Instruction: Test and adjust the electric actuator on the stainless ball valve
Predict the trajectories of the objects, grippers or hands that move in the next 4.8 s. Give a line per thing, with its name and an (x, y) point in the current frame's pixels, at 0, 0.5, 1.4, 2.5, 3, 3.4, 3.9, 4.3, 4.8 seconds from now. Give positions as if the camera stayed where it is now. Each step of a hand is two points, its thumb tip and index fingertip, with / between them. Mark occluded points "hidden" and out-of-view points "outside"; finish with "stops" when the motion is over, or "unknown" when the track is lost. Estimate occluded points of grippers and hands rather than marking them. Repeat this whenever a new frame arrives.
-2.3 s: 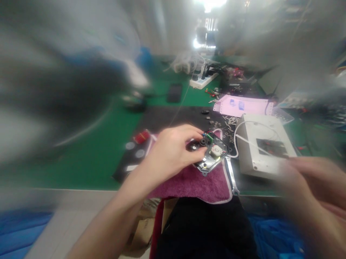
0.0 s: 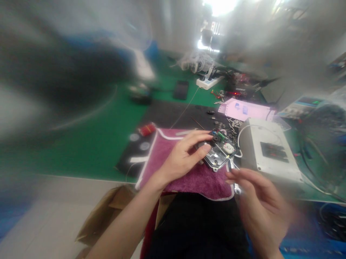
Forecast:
black electric actuator with stainless ball valve: (217, 151) (218, 151) (218, 151) (222, 161) (221, 159) (219, 157) (216, 150) (218, 150) (214, 149)
thin metal hex key: (224, 160) (230, 159) (227, 158) hidden hidden hidden (254, 174) (223, 169) (221, 170)
left hand: (209, 150)/(214, 138) (209, 150)/(214, 139) (208, 150)/(213, 139) (206, 165)/(217, 151) (206, 164)/(216, 150) (205, 158)/(214, 145) (206, 148)/(211, 138) (208, 147)/(211, 138) (207, 168)/(221, 124)
right hand: (239, 181)/(240, 174) (244, 176)/(252, 175) (251, 186)/(239, 175) unknown

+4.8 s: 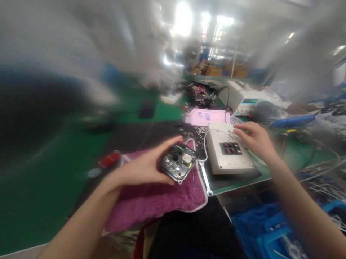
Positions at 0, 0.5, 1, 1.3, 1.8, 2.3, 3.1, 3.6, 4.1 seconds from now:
black electric actuator with stainless ball valve: (178, 163) (185, 156) (190, 151) (188, 153) (186, 150) (183, 149) stops
left hand: (175, 184)/(180, 138) (190, 170)/(180, 136) (200, 162)/(180, 136) (187, 171)/(184, 138) (183, 155)/(191, 134) (185, 148)/(182, 134) (183, 143)/(183, 138) stops
right hand: (237, 132)/(235, 130) (231, 131)/(231, 131) (197, 162)/(205, 141) (176, 166)/(202, 135) (187, 152)/(199, 133) (190, 148)/(199, 133) (188, 152)/(191, 137) stops

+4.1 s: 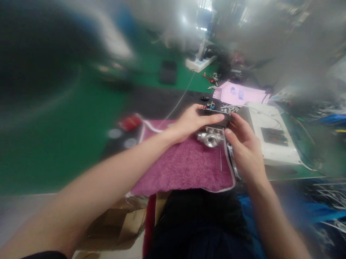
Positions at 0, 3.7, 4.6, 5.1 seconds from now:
black electric actuator with stainless ball valve: (215, 124) (225, 127) (223, 125) (222, 126)
left hand: (225, 117)/(218, 113) (218, 140)/(224, 111) (215, 140)/(219, 113) (214, 142)/(218, 111)

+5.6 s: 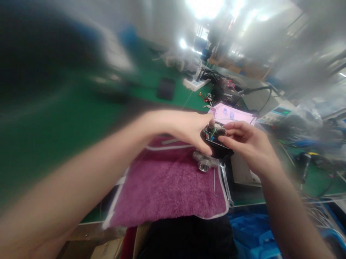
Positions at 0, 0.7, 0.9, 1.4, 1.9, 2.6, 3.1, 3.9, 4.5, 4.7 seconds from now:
left hand: (211, 156)/(212, 130) (209, 151)/(215, 125) (211, 149)/(215, 125) (211, 144)/(210, 124) (210, 143)/(210, 124) (210, 144)/(211, 124) (211, 144)/(211, 125) (210, 144)/(211, 124) (211, 149)/(213, 124) (211, 149)/(213, 124)
right hand: (220, 140)/(225, 129) (219, 135)/(223, 128) (220, 133)/(224, 127) (217, 128)/(219, 124) (217, 129)/(219, 124) (217, 130)/(218, 125) (217, 130)/(219, 125) (216, 131)/(219, 126) (221, 129)/(218, 126) (220, 130)/(218, 126)

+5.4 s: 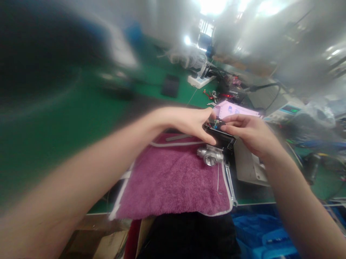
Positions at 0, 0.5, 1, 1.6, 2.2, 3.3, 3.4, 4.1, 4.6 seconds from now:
left hand: (214, 145)/(217, 122) (215, 146)/(219, 122) (214, 148)/(219, 120) (214, 146)/(220, 123) (211, 145)/(219, 123) (213, 147)/(223, 128) stops

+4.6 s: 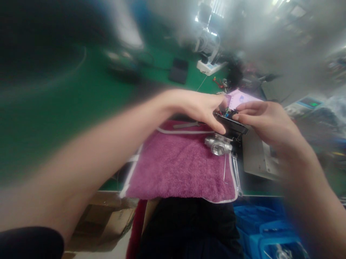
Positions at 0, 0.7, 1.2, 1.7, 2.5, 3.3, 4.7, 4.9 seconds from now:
black electric actuator with stainless ball valve: (229, 129) (228, 129) (229, 129) (232, 132) (236, 135) (240, 131) (230, 169) (230, 171)
left hand: (223, 134)/(236, 115) (224, 134)/(237, 114) (225, 135)/(235, 111) (225, 146)/(229, 107) (244, 145)/(242, 130) (234, 155)/(227, 127) (217, 172)/(221, 150) (215, 170)/(220, 152)
right hand: (231, 117)/(236, 112) (232, 118)/(236, 112) (233, 118)/(236, 112) (238, 121)/(238, 114) (252, 129)/(251, 119) (255, 130)/(254, 126) (239, 187)/(244, 183) (237, 188)/(245, 184)

